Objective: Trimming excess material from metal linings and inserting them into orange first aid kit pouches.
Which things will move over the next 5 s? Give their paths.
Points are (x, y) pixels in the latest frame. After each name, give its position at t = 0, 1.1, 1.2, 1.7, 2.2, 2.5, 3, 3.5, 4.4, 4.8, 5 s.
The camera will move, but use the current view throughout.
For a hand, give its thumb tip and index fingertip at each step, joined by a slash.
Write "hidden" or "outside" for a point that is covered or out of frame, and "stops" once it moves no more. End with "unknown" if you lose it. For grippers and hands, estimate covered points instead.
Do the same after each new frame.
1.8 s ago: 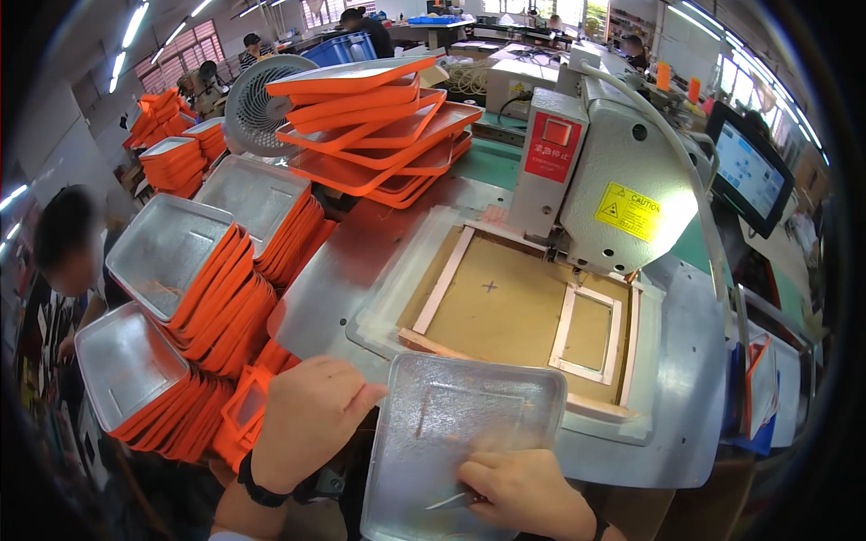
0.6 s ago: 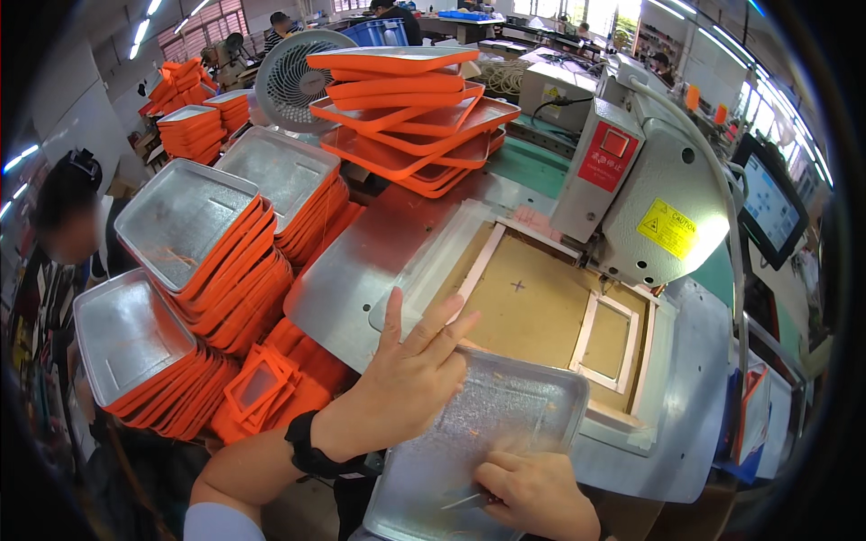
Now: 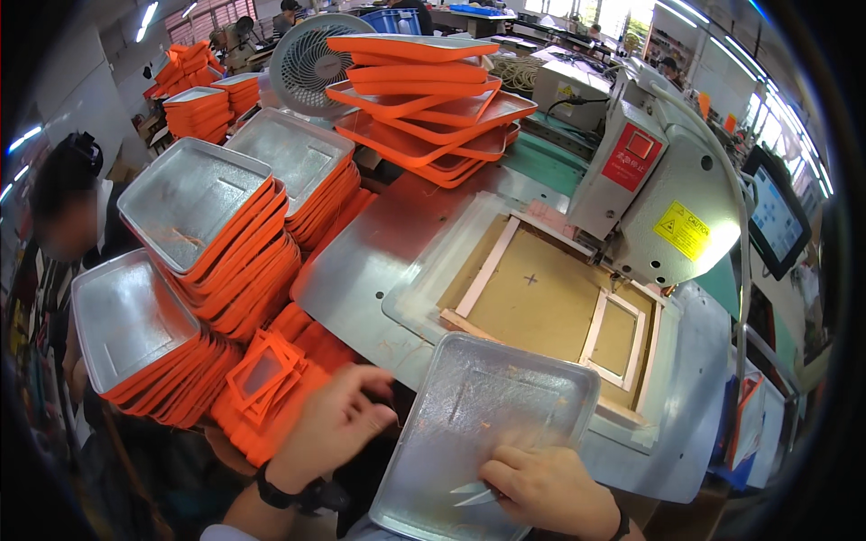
red-handled thread snips: (484, 494) (501, 435) (497, 437) (518, 416) (509, 427) (507, 431) (508, 444) (506, 433) (497, 451) (495, 479) (503, 494)
left hand: (393, 410)/(388, 383) (441, 444)/(429, 374) (440, 443)/(427, 374) (442, 447)/(429, 375) (442, 444)/(428, 374) (441, 444)/(427, 373) (442, 446)/(431, 375) (440, 444)/(426, 376) (440, 444)/(428, 373) (439, 446)/(427, 373) (422, 441)/(417, 403)
right hand: (498, 488)/(494, 479) (513, 436)/(483, 402) (512, 436)/(481, 405) (512, 423)/(496, 401) (513, 427)/(487, 402) (505, 430)/(489, 405) (523, 437)/(484, 408) (515, 434)/(483, 398) (510, 456)/(473, 416) (512, 479)/(487, 456) (521, 486)/(502, 465)

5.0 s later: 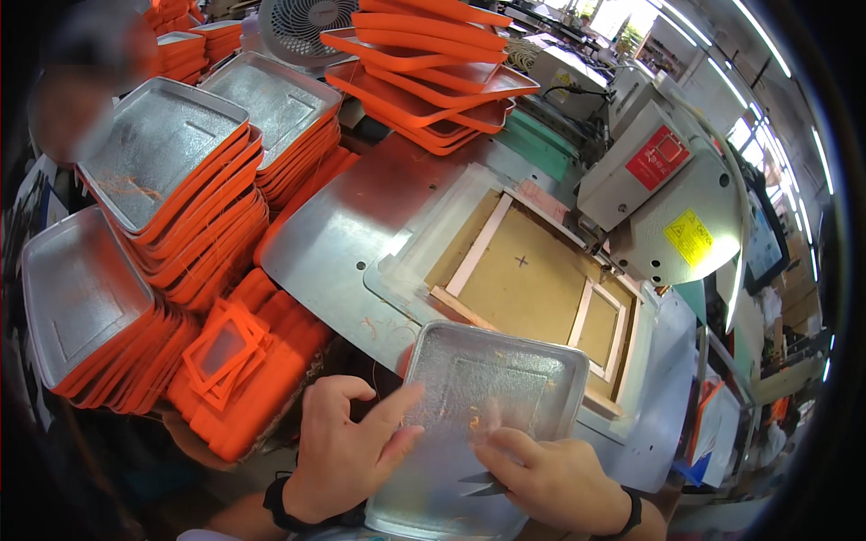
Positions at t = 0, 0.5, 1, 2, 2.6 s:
orange pouch shell with silver lining: (476, 430) (480, 433) (477, 435) (382, 379) (414, 399)
red-handled thread snips: (491, 484) (486, 494) (485, 496) (601, 484) (494, 453)
left hand: (409, 431)/(407, 390) (429, 416)/(429, 412) (335, 401)/(328, 399) (412, 425)/(423, 463) (434, 449)/(440, 488)
right hand: (509, 476)/(490, 455) (505, 478)/(492, 459) (505, 475)/(495, 460) (581, 463)/(579, 458) (504, 442)/(496, 417)

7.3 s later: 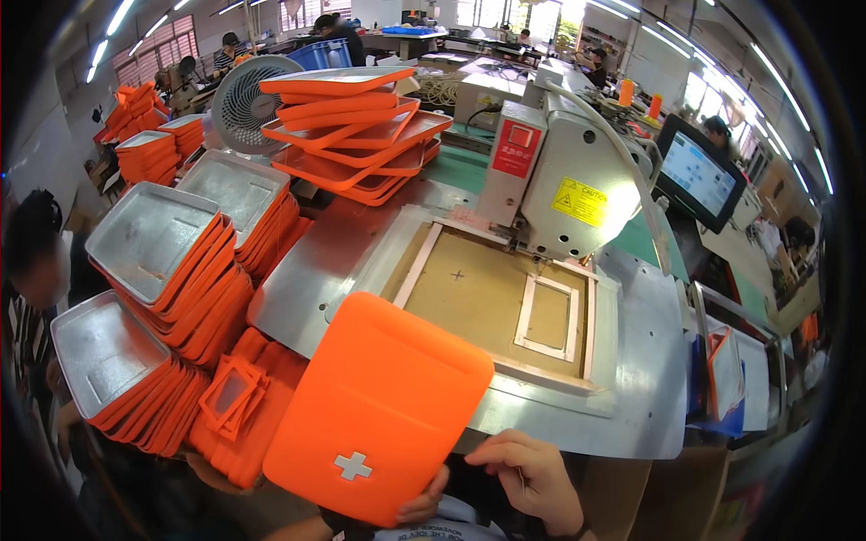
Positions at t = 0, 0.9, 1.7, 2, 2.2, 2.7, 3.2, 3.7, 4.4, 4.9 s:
orange pouch shell with silver lining: (379, 410) (551, 422) (735, 381) (723, 371) (727, 373) (723, 361) (732, 356) stops
orange pouch shell with silver lining: (338, 80) (338, 80) (338, 80) (338, 80) (338, 80) (338, 80) (338, 80) (335, 81) (351, 374) (418, 392)
red-handled thread snips: (521, 476) hidden hidden hidden hidden hidden hidden (631, 393) (638, 373) (646, 380)
left hand: (405, 451)/(429, 491) (464, 376)/(451, 358) (475, 408)/(487, 385) (462, 414)/(458, 393) (464, 416)/(460, 393) (467, 415)/(463, 397) (424, 351)/(422, 313) (327, 111)/(325, 90) (264, 446)/(273, 450) (341, 455)/(339, 420)
right hand: (502, 459)/(473, 451) (660, 436)/(623, 409) (727, 404)/(721, 410) (718, 409)/(716, 416) (722, 408)/(720, 412) (725, 408)/(728, 401) (658, 409)/(662, 380) (630, 401)/(641, 382) (635, 382)/(648, 354) (541, 408)/(532, 362)

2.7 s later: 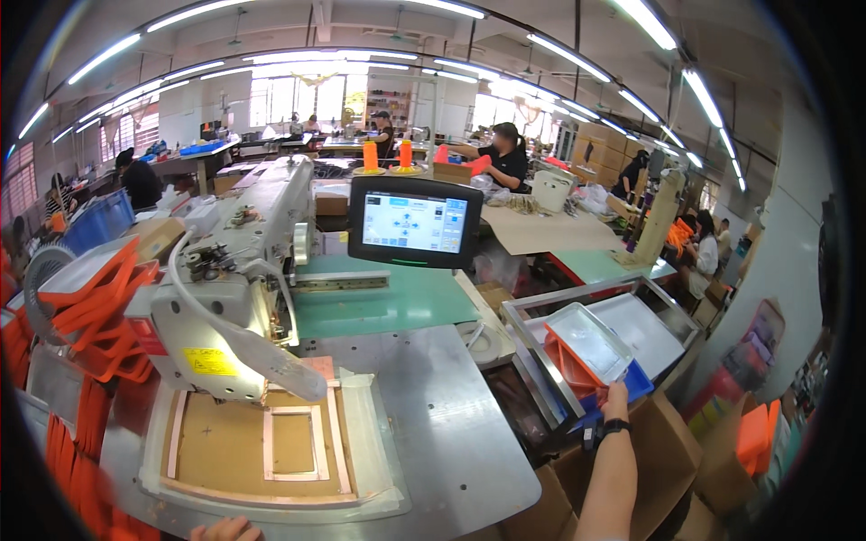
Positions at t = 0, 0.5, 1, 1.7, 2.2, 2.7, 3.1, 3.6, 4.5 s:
orange pouch shell with silver lining: (88, 269) (88, 269) (90, 269) (155, 526) (218, 532) (190, 517) (203, 521) (212, 514) (214, 514)
red-handled thread snips: hidden hidden (450, 466) (432, 454) (444, 457) stops
left hand: outside/(256, 529) (194, 502)/(173, 474) (86, 304)/(81, 284) unknown
right hand: (620, 379)/(619, 372) (478, 476)/(465, 449) (439, 481)/(445, 457) (421, 470)/(417, 442) (322, 526)/(285, 492) outside/(270, 528) outside outside outside

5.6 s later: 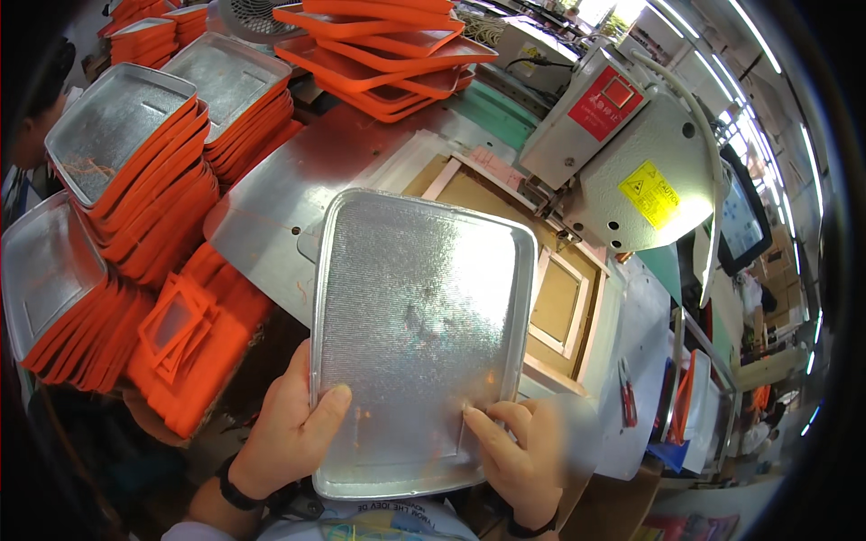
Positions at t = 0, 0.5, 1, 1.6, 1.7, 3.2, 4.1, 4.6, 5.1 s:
orange pouch shell with silver lining: (422, 341) (426, 344) (430, 347) (454, 351) stops
left hand: (344, 390)/(343, 342) (345, 393)/(343, 345) (347, 396)/(347, 350) (379, 391)/(378, 341) (379, 390)/(377, 340) (387, 386)/(383, 341) stops
right hand: (482, 433)/(472, 413) (493, 436)/(474, 420) (488, 438)/(474, 419) (440, 454)/(426, 426) (428, 452)/(412, 420) (426, 444)/(403, 421) (438, 443)/(405, 417) stops

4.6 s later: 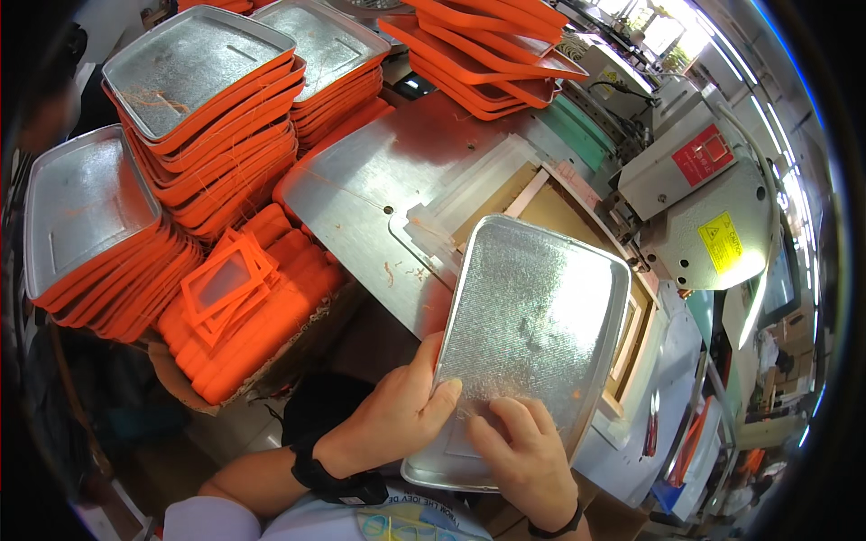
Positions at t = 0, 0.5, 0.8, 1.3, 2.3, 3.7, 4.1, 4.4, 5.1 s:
orange pouch shell with silver lining: (521, 354) (522, 353) (522, 353) (522, 353) (536, 354) (529, 354) (536, 356) (539, 356) (526, 354)
left hand: (456, 382)/(456, 330) (457, 382)/(456, 332) (457, 381)/(456, 333) (458, 382)/(456, 336) (464, 398)/(458, 342) (461, 390)/(455, 337) (468, 395)/(456, 345) (470, 396)/(458, 343) (459, 380)/(458, 331)
right hand: (489, 442)/(468, 419) (489, 441)/(467, 417) (489, 441)/(465, 418) (488, 439)/(469, 418) (478, 424)/(493, 420) (482, 443)/(480, 423) (475, 428)/(486, 424) (480, 420)/(489, 424) (481, 470)/(484, 447)

